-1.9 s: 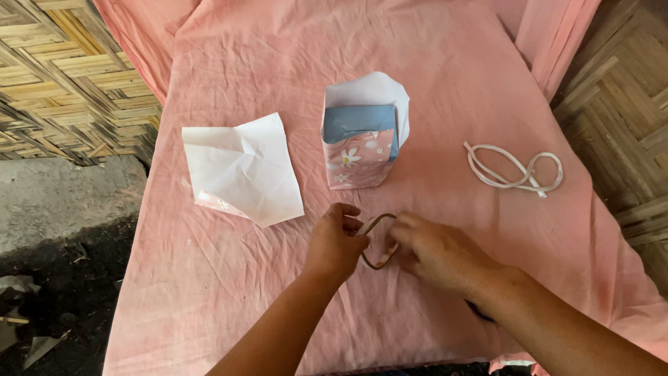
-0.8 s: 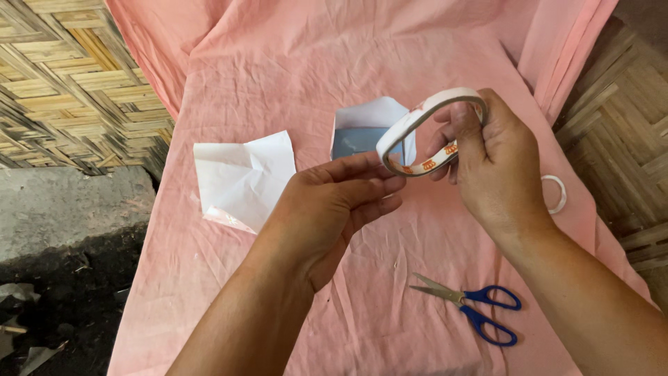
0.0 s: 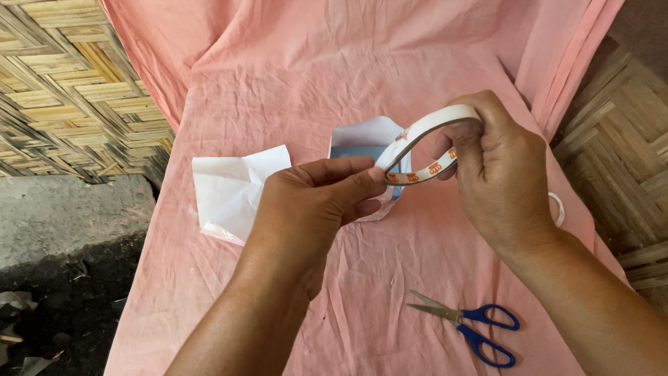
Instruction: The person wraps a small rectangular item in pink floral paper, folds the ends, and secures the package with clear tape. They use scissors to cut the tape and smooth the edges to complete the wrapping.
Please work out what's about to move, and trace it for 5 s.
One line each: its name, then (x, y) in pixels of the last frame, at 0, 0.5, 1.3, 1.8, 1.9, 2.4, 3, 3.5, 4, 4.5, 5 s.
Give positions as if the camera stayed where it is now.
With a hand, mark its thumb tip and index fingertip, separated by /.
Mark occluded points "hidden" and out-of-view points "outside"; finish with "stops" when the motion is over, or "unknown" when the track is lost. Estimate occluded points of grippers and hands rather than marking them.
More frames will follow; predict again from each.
roll of clear tape: (429, 144) (426, 145) (428, 148) (427, 153) (428, 153) (431, 156) (424, 176) (426, 174) (429, 169) (432, 165) (430, 176)
left hand: (373, 172)/(377, 170) (369, 175)/(371, 171) (362, 174)/(359, 164) (365, 155)/(369, 138) (351, 155)/(357, 142) (396, 219)/(393, 162) (405, 220)/(405, 170) (408, 221)/(407, 160) (413, 216)/(412, 172) (417, 217)/(413, 190) (419, 183)/(396, 138)
right hand: (447, 115)/(443, 117) (444, 113)/(438, 116) (448, 116)/(441, 113) (446, 120)/(436, 122) (446, 119)/(436, 122) (448, 118)/(433, 129) (421, 133)/(405, 163) (424, 130)/(409, 159) (436, 122)/(424, 162) (439, 118)/(421, 152) (431, 126)/(410, 144)

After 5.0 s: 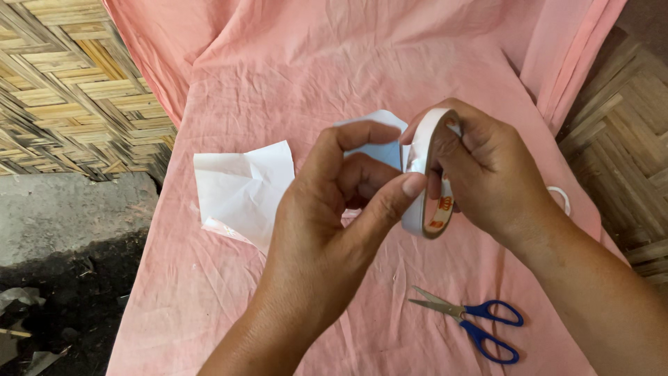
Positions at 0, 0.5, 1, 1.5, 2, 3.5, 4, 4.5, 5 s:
roll of clear tape: (430, 173) (429, 186) (436, 214) (442, 260) (399, 179) (394, 164) (402, 166) (391, 175) (397, 177)
left hand: (418, 180)/(394, 135) (422, 168)/(423, 126) (422, 204)/(442, 152) (407, 258)/(418, 240) (371, 195)/(365, 198) (366, 178)/(372, 192) (374, 179)/(370, 200) (373, 183)/(367, 206) (368, 191)/(374, 208)
right hand: (431, 123)/(410, 141) (429, 129)/(404, 153) (418, 157)/(392, 155) (395, 209)/(377, 227) (417, 126)/(391, 137) (423, 128)/(392, 160) (422, 134)/(404, 173) (407, 155)/(387, 178) (414, 152)/(404, 181)

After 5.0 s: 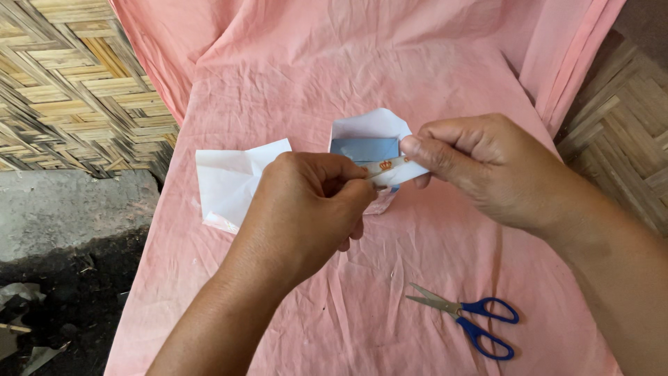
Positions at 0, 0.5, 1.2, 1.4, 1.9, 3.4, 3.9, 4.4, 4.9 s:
roll of clear tape: (395, 171) (403, 191) (410, 215) (408, 221) (437, 236) (450, 247) (448, 246) (449, 245) (463, 242)
blue-handled scissors: (462, 312) (462, 312) (462, 312) (462, 312) (462, 312) (462, 312) (461, 309) (460, 311) (502, 290)
left hand: (366, 185)/(372, 202) (376, 197)/(407, 167) (395, 202)/(394, 200) (391, 202)/(391, 205) (416, 200)/(417, 204) (447, 216)/(440, 211) (441, 217)/(434, 213) (440, 218)/(433, 215) (433, 216)/(426, 216)
right hand: (411, 147)/(402, 177) (428, 142)/(419, 178) (427, 157)/(418, 196) (430, 170)/(415, 208) (439, 175)/(446, 203) (469, 316)/(492, 293) (481, 331)/(469, 298) (485, 339)/(475, 309) (508, 306)/(481, 315)

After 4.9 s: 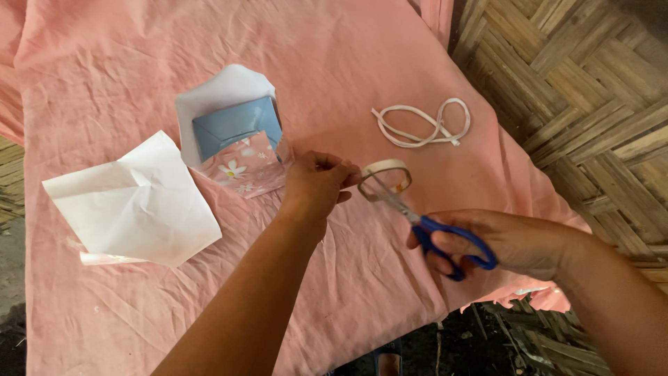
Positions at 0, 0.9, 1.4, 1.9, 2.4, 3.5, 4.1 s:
roll of clear tape: (384, 180) (369, 168) (365, 173) (360, 179) (360, 179) (349, 184) (354, 189)
blue-handled scissors: (423, 225) (384, 228) (379, 230) (382, 241) (390, 230) (375, 250) (375, 250)
left hand: (348, 163)/(342, 165) (338, 169)/(335, 173) (333, 181)/(332, 183) (326, 189)/(324, 189) (326, 195)/(322, 196) (327, 211)/(326, 211) (309, 223)/(308, 223)
right hand: (433, 236)/(413, 250) (376, 241)/(382, 255) (373, 246)/(380, 260) (378, 261)/(386, 272) (414, 247)/(397, 229) (344, 218)/(336, 205) (344, 223)/(336, 216)

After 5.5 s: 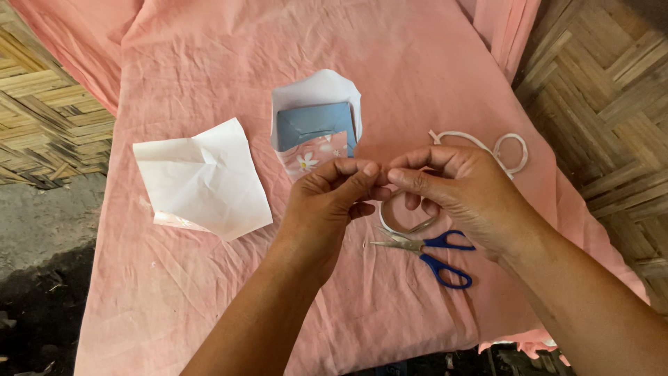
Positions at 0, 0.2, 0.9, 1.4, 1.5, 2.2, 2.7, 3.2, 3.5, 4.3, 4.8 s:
blue box in pink floral wrapping paper: (316, 124) (316, 124) (316, 124) (316, 124) (316, 124) (353, 123) (349, 128) (347, 132) (348, 134) (338, 151) (334, 151)
left hand: (368, 167)/(375, 175) (369, 168)/(376, 176) (343, 164)/(331, 145) (327, 145)/(332, 134) (338, 139)/(338, 140) (344, 145)/(344, 136) (343, 147)/(348, 127) (341, 128)/(344, 104) (340, 137)/(361, 77) (334, 134)/(342, 134) (336, 134)/(349, 134)
right hand: (397, 173)/(391, 173) (394, 174)/(390, 175) (408, 136)/(404, 137) (376, 134)/(371, 135) (384, 133)/(378, 135) (388, 174)/(389, 171) (383, 168)/(385, 163) (369, 180)/(373, 176) (360, 194)/(361, 187) (359, 210)/(357, 198) (359, 208)/(362, 200)

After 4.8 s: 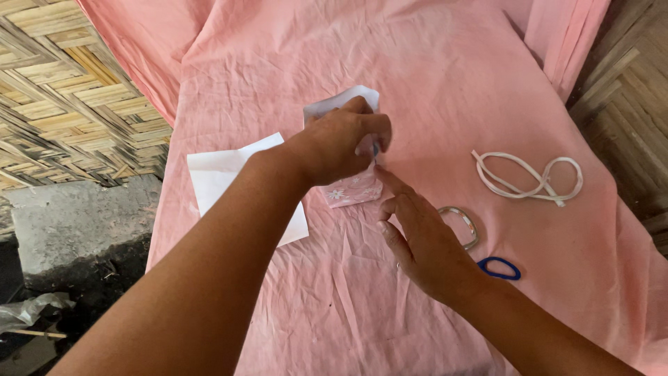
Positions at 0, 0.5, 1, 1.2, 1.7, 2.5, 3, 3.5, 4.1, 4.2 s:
blue box in pink floral wrapping paper: (360, 169) (359, 175) (367, 177) (373, 170) (371, 169) (377, 155) stops
left hand: (365, 151)/(378, 152) (375, 161)/(378, 122) (391, 168)/(375, 153) (379, 154)/(373, 145) (371, 159)/(376, 139) (375, 158)/(374, 122) (374, 166)/(377, 131) (372, 163)/(387, 143) stops
right hand: (383, 227)/(386, 219) (386, 235)/(386, 219) (385, 238)/(389, 224) (387, 238)/(389, 222) (396, 215)/(396, 197) (385, 176)/(384, 178) (387, 175)/(385, 178) (387, 173)/(384, 181) (384, 172)/(377, 180) (383, 174)/(377, 182)

